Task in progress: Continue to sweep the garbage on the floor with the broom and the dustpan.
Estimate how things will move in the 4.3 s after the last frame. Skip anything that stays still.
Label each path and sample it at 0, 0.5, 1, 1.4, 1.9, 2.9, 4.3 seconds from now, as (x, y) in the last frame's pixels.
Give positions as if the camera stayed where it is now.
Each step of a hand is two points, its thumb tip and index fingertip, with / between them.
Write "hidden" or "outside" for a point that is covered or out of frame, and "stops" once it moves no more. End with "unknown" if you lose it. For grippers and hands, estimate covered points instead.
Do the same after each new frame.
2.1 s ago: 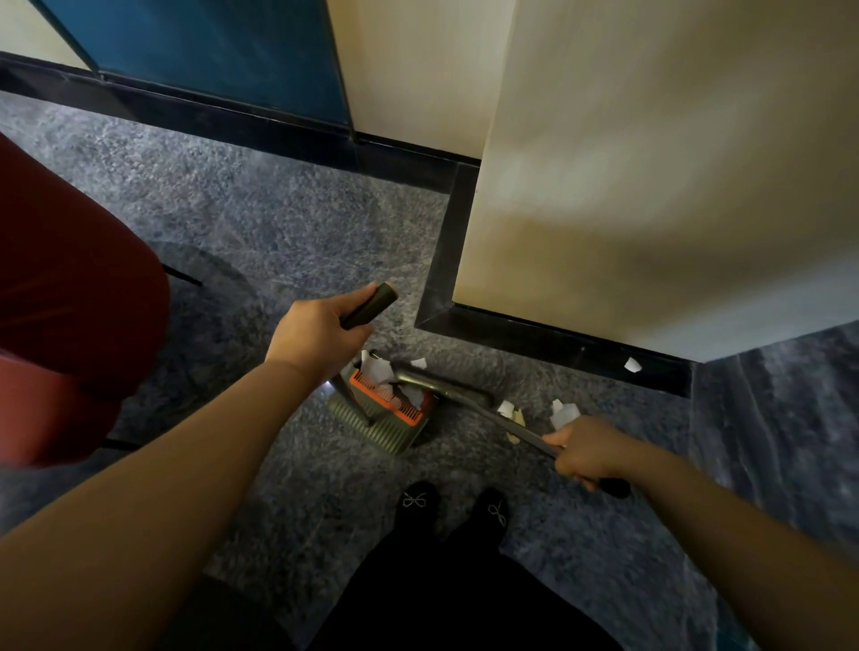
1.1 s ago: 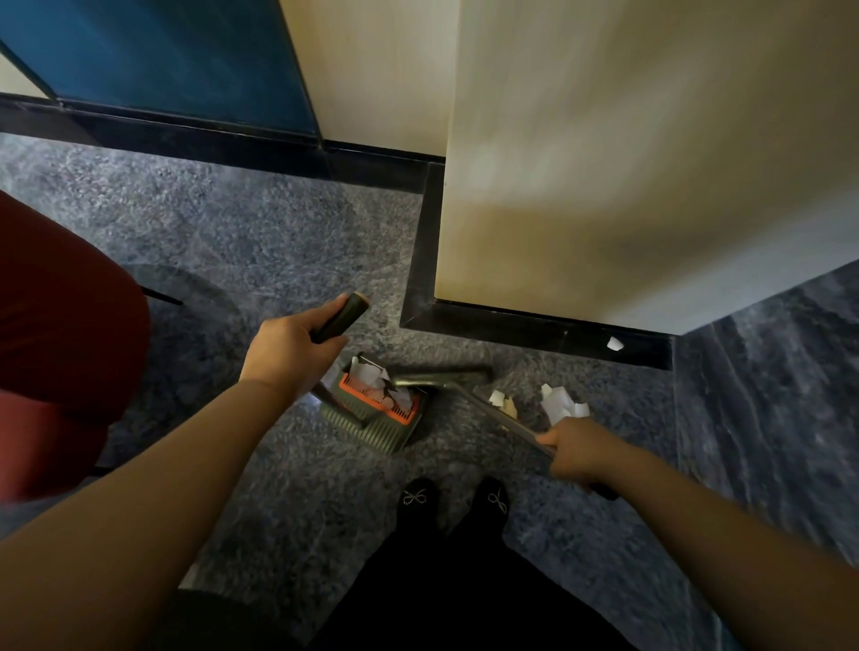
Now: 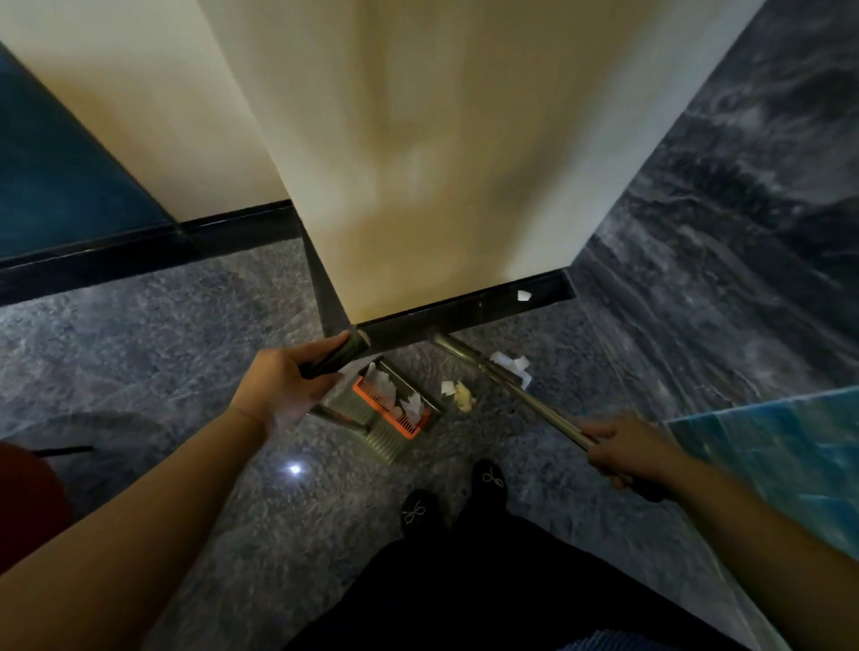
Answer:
green long-handled dustpan with orange comb: (385, 412) (441, 422) (439, 417) (411, 422) (405, 445) (475, 357) (593, 269)
green broom with metal handle: (526, 399) (597, 404) (572, 419) (499, 456) (483, 507) (564, 422) (663, 292)
large crumpled white paper: (513, 366) (513, 366) (513, 366) (437, 403) (449, 386) (478, 346) (533, 311)
left hand: (336, 377)/(351, 339) (416, 376)/(432, 334) (419, 356)/(432, 317) (412, 352)/(428, 313) (412, 379)/(424, 338) (459, 307)/(466, 265) (572, 218)/(574, 185)
right hand: (596, 461)/(574, 446) (649, 475)/(630, 461) (606, 478)/(602, 483) (543, 529)/(533, 530) (533, 596)/(517, 576) (615, 514)/(591, 490) (691, 333)/(698, 333)

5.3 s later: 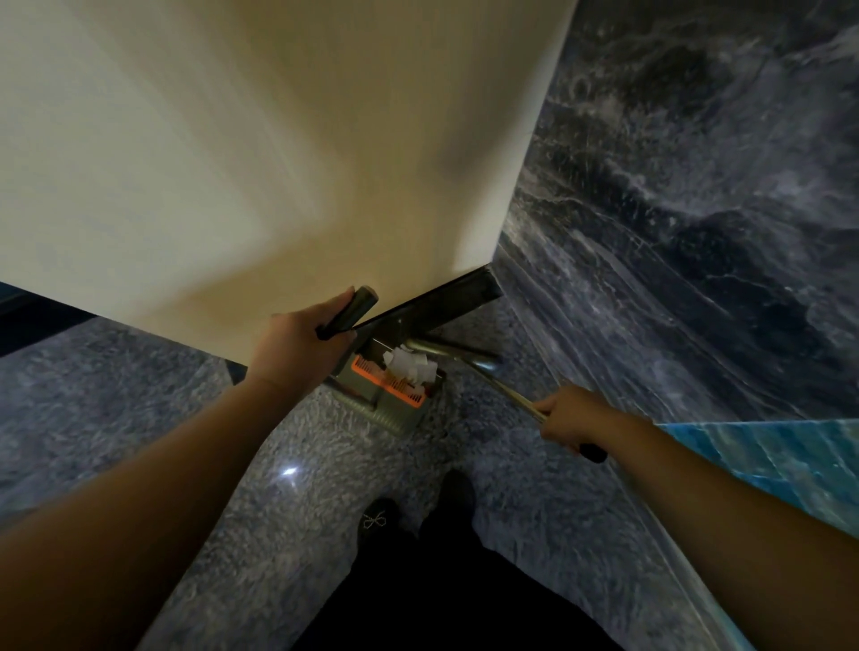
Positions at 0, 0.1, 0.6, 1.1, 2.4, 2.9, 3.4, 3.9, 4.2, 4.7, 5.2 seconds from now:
green long-handled dustpan with orange comb: (385, 391) (383, 393) (374, 400) (373, 397) (386, 509) (351, 462) (334, 425) (343, 409) (339, 409) (329, 421) (332, 437)
green broom with metal handle: (494, 383) (490, 390) (496, 407) (503, 421) (525, 618) (502, 527) (446, 461) (485, 435) (448, 438) (411, 471) (441, 493)
large crumpled white paper: (411, 366) (408, 369) (400, 373) (403, 367) (482, 460) (482, 460) (410, 397) (416, 395) (397, 393) (375, 412) (352, 431)
small white paper scrap: (433, 333) (433, 333) (433, 333) (433, 333) (433, 333) (433, 333) (424, 360) (401, 369) (384, 369) hidden hidden
left hand: (348, 332)/(347, 286) (350, 333)/(349, 288) (337, 339)/(336, 292) (318, 366)/(315, 316) (333, 425)/(359, 377) (315, 402)/(336, 357) (304, 368)/(317, 321) (323, 343)/(339, 299) (330, 345)/(344, 302) (322, 353)/(339, 309) (314, 384)/(337, 339)
right hand: (545, 430)/(538, 428) (548, 444)/(537, 440) (565, 474)/(546, 455) (562, 491)/(549, 490) outside (506, 613)/(503, 623) (459, 541)/(455, 547) (504, 499)/(497, 506) (467, 502)/(464, 502) (453, 564)/(453, 543) (471, 595)/(462, 564)

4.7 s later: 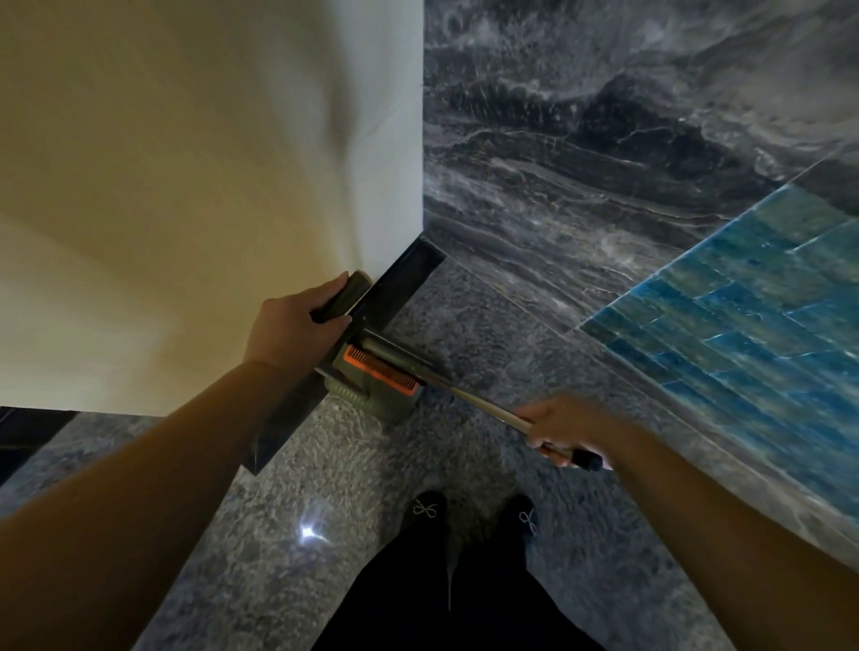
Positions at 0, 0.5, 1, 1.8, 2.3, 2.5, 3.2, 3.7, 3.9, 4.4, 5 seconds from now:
green long-handled dustpan with orange comb: (377, 378) (389, 388) (445, 411) (853, 631) outside outside outside outside outside outside hidden
green broom with metal handle: (463, 395) (502, 390) (571, 447) outside outside outside outside outside outside outside hidden
large crumpled white paper: (413, 353) (402, 377) (462, 406) outside outside outside outside hidden hidden hidden hidden
left hand: (344, 320)/(342, 274) (351, 348)/(354, 299) (414, 365)/(421, 312) outside outside outside outside outside outside outside unknown
right hand: (537, 445)/(526, 434) (566, 452)/(548, 433) (623, 527)/(620, 527) outside outside outside outside outside outside outside unknown

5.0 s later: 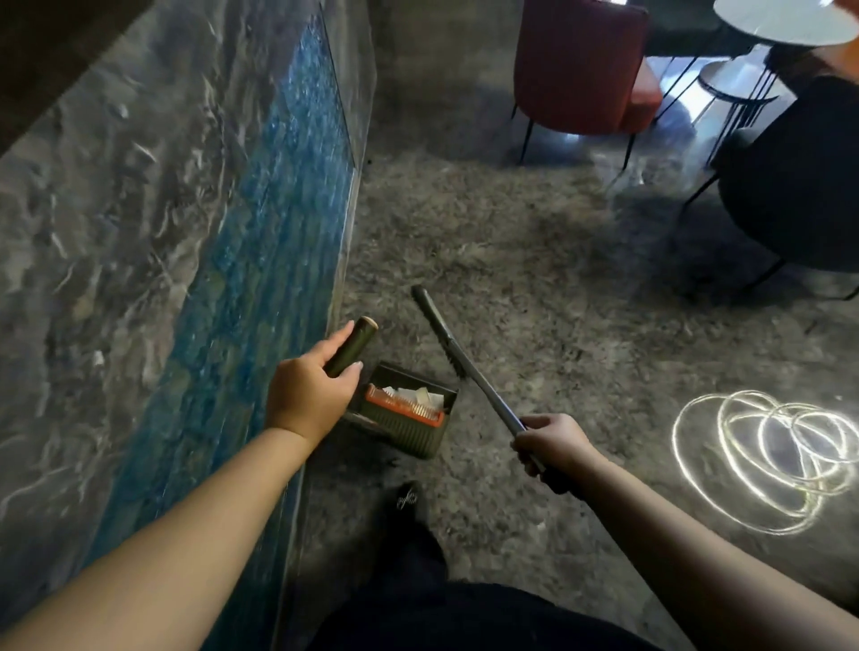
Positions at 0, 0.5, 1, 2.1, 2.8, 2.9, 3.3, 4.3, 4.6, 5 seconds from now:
green long-handled dustpan with orange comb: (404, 409) (405, 227) (421, 111) outside outside outside outside outside outside outside
green broom with metal handle: (479, 378) (467, 219) (473, 110) outside outside outside outside outside outside outside
large crumpled white paper: (415, 397) (414, 219) (426, 106) outside outside outside outside outside outside outside
left hand: (357, 365)/(348, 323) (378, 189)/(375, 162) (396, 82)/(390, 65) outside outside outside outside outside outside outside
right hand: (518, 448)/(507, 441) (490, 265)/(483, 262) (495, 135)/(488, 139) outside outside outside outside outside outside outside

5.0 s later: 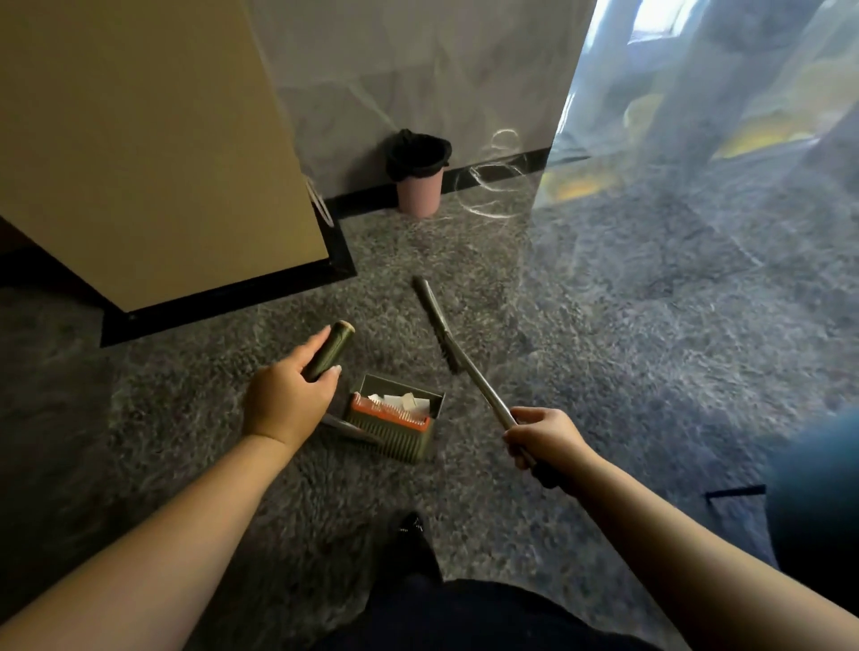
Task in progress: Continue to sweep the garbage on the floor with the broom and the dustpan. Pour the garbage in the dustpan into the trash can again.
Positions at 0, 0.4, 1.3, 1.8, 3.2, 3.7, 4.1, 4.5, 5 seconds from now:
green long-handled dustpan with orange comb: (391, 419) (403, 254) (445, 89) (469, 4) outside outside outside outside outside
green broom with metal handle: (476, 376) (483, 251) (497, 96) (503, 39) (492, 3) (482, 38) (488, 31) (503, 18) (509, 25)
large crumpled white paper: (401, 404) (411, 246) (452, 84) (475, 1) outside outside outside outside outside
left hand: (337, 366)/(326, 326) (366, 217)/(359, 188) (416, 67)/(409, 51) outside outside outside outside outside outside
right hand: (510, 440)/(502, 431) (510, 300)/(504, 299) (514, 116)/(508, 119) (524, 55)/(518, 59) (512, 19)/(506, 21) (505, 55)/(501, 56) (510, 45)/(503, 50) (525, 37)/(516, 38) (528, 46)/(523, 44)

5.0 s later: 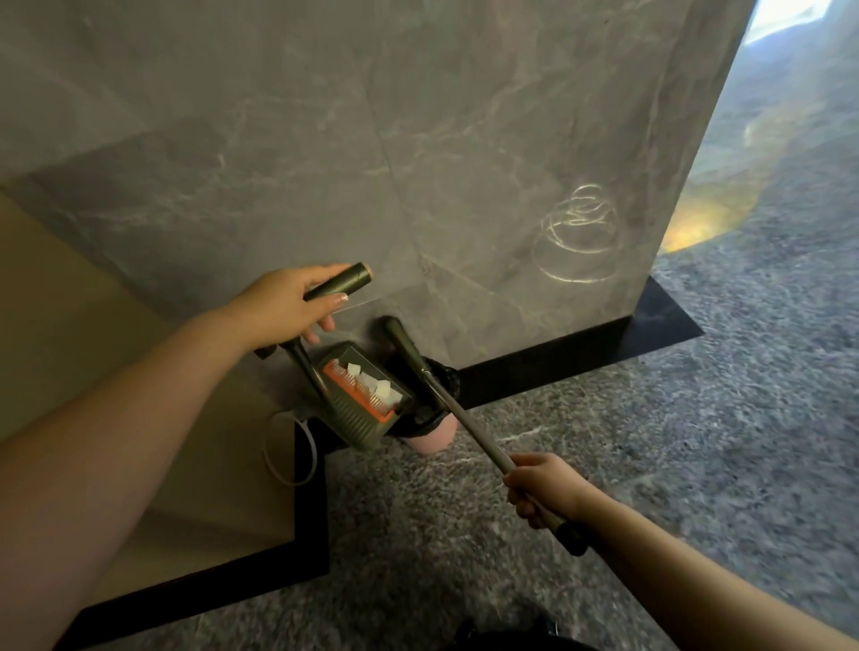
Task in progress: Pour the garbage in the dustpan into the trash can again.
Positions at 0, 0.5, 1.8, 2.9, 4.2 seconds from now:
green long-handled dustpan with orange comb: (357, 397) (396, 385) (524, 289) (549, 265) (542, 263)
green broom with metal handle: (468, 424) (500, 412) (583, 294) (604, 290) (606, 280)
large crumpled white paper: (376, 389) (414, 378) (538, 284) (562, 263) (552, 266)
left hand: (340, 299)/(350, 260) (378, 297)/(379, 271) (524, 216)/(509, 201) (559, 209)/(545, 197) (554, 216)/(545, 206)
right hand: (509, 484)/(497, 482) (549, 459)/(535, 459) (638, 315)/(633, 319) (657, 301)/(632, 313) (647, 297)/(639, 299)

